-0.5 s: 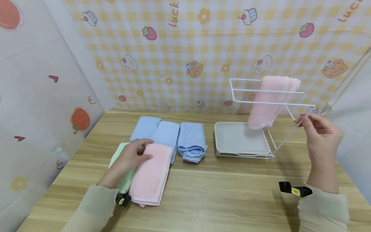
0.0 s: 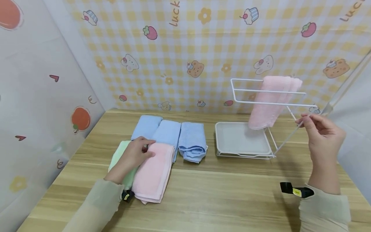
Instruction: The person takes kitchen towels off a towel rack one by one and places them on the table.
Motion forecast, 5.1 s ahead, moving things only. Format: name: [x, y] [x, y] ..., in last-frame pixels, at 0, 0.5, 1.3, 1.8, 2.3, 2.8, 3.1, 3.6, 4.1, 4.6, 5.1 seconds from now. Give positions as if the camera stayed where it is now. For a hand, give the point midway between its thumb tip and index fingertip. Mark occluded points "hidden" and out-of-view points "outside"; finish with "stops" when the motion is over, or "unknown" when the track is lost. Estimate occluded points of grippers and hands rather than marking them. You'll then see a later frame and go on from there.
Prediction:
folded pink towel: [154, 172] [155, 170] [151, 163] stops
pink towel with white stripe: [273, 101] [273, 101] [273, 101] [273, 101] [273, 101] [273, 101] [273, 101] [273, 101] [270, 104] [267, 102] [265, 100]
left hand: [152, 148] [152, 145] [177, 108] [214, 82] [255, 66] [273, 67] [282, 72] [288, 75] [273, 77] [266, 80] [263, 81]

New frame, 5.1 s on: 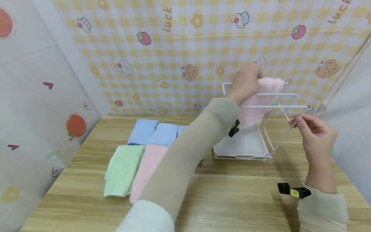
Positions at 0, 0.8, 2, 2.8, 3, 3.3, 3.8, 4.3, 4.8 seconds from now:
pink towel with white stripe: [259, 101] [250, 98] [244, 80] [226, 74] [217, 77] [204, 80] [187, 121] [185, 147] [181, 176]
left hand: [256, 83] [252, 77] [235, 60] [200, 65] [190, 67] [174, 72] [168, 97] [170, 124] [171, 152]

